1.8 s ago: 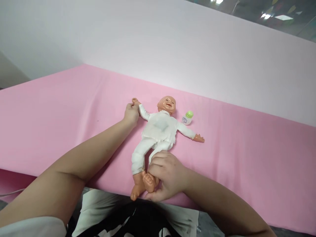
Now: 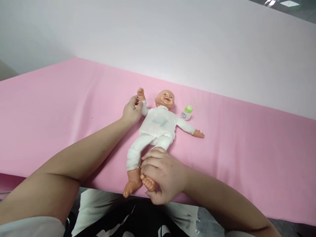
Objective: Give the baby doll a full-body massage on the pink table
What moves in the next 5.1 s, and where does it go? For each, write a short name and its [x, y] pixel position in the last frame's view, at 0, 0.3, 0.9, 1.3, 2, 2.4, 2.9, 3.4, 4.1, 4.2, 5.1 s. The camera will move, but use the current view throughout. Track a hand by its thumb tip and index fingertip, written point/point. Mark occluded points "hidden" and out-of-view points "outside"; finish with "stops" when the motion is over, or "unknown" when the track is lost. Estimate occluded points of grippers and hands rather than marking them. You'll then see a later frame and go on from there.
left hand: [143, 102]/[142, 98] [155, 115]/[158, 107] [145, 103]/[146, 100] [137, 99]/[136, 104] [155, 115]/[158, 108] [155, 114]/[158, 108] [136, 97]/[133, 100] [133, 96]/[129, 96] [154, 113]/[157, 106] [149, 106]/[149, 100] [145, 105]/[140, 95]
right hand: [149, 192]/[143, 179] [159, 152]/[155, 134] [152, 171]/[150, 157] [147, 181]/[148, 175] [160, 145]/[161, 134] [158, 144]/[163, 129] [141, 203]/[151, 176] [142, 201]/[148, 178] [162, 141]/[164, 127] [158, 155]/[160, 139] [148, 191]/[148, 163]

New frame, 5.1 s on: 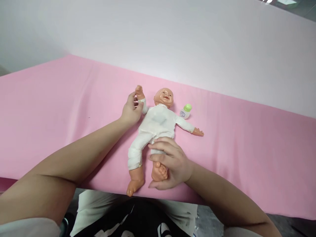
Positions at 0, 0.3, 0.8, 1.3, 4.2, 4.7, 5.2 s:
baby doll with white cloth body: [158, 123] [158, 124] [158, 123] [158, 124] [151, 130] [155, 127] [158, 124]
left hand: [144, 104]/[139, 93] [153, 116]/[158, 105] [152, 112]/[151, 98] [129, 100]/[121, 91] unknown
right hand: [148, 191]/[148, 163] [159, 144]/[158, 131] [157, 153]/[157, 136] [147, 194]/[149, 176] [163, 133]/[167, 117] unknown

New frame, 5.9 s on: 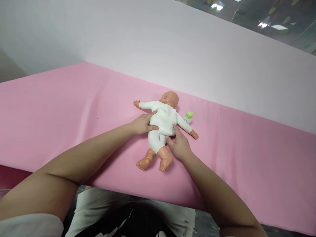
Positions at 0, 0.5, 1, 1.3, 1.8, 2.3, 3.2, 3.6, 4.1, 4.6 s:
baby doll with white cloth body: [163, 122] [165, 122] [164, 123] [164, 122] [165, 123] [164, 126] [164, 131] [163, 131] [163, 135] [163, 136]
left hand: [160, 129]/[158, 111] [161, 134]/[158, 111] [157, 138]/[158, 111] [156, 138]/[158, 111] [162, 134]/[159, 114] [165, 138]/[160, 134] [164, 134]/[161, 135] [162, 135]/[166, 129] [164, 136]/[164, 135] [165, 135]/[166, 132]
right hand: [167, 137]/[173, 124] [161, 141]/[174, 123] [166, 143]/[171, 122] [169, 142]/[171, 123] [169, 137]/[173, 126] [168, 140]/[166, 136] [167, 138]/[164, 139] [167, 138]/[166, 133] [169, 137]/[168, 138] [169, 137]/[166, 132]

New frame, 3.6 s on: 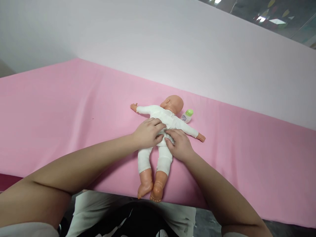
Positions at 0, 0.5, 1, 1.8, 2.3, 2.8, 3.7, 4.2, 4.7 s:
baby doll with white cloth body: [162, 131] [162, 135] [162, 135] [162, 135] [162, 135] [162, 135] [161, 133] [167, 134] [173, 141]
left hand: [161, 134]/[165, 128] [164, 136]/[163, 134] [164, 135]/[165, 131] [163, 136]/[167, 122] [163, 137]/[167, 120] [162, 136]/[165, 120] [158, 117]/[151, 124] [169, 135]/[174, 117] [174, 151]/[182, 135]
right hand: [166, 138]/[165, 132] [168, 137]/[168, 137] [168, 137]/[165, 131] [168, 137]/[169, 124] [165, 137]/[170, 121] [165, 137]/[169, 122] [173, 130]/[172, 125] [181, 128]/[165, 123] [175, 135]/[165, 125]

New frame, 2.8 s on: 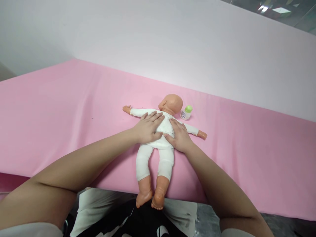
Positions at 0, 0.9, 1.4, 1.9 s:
baby doll with white cloth body: [161, 132] [160, 131] [165, 132] [171, 139]
left hand: [161, 133]/[164, 117] [157, 115]/[150, 122] [167, 132]/[172, 114] [173, 148]/[181, 132]
right hand: [165, 134]/[168, 119] [173, 127]/[171, 123] [179, 125]/[164, 121] [173, 132]/[164, 123]

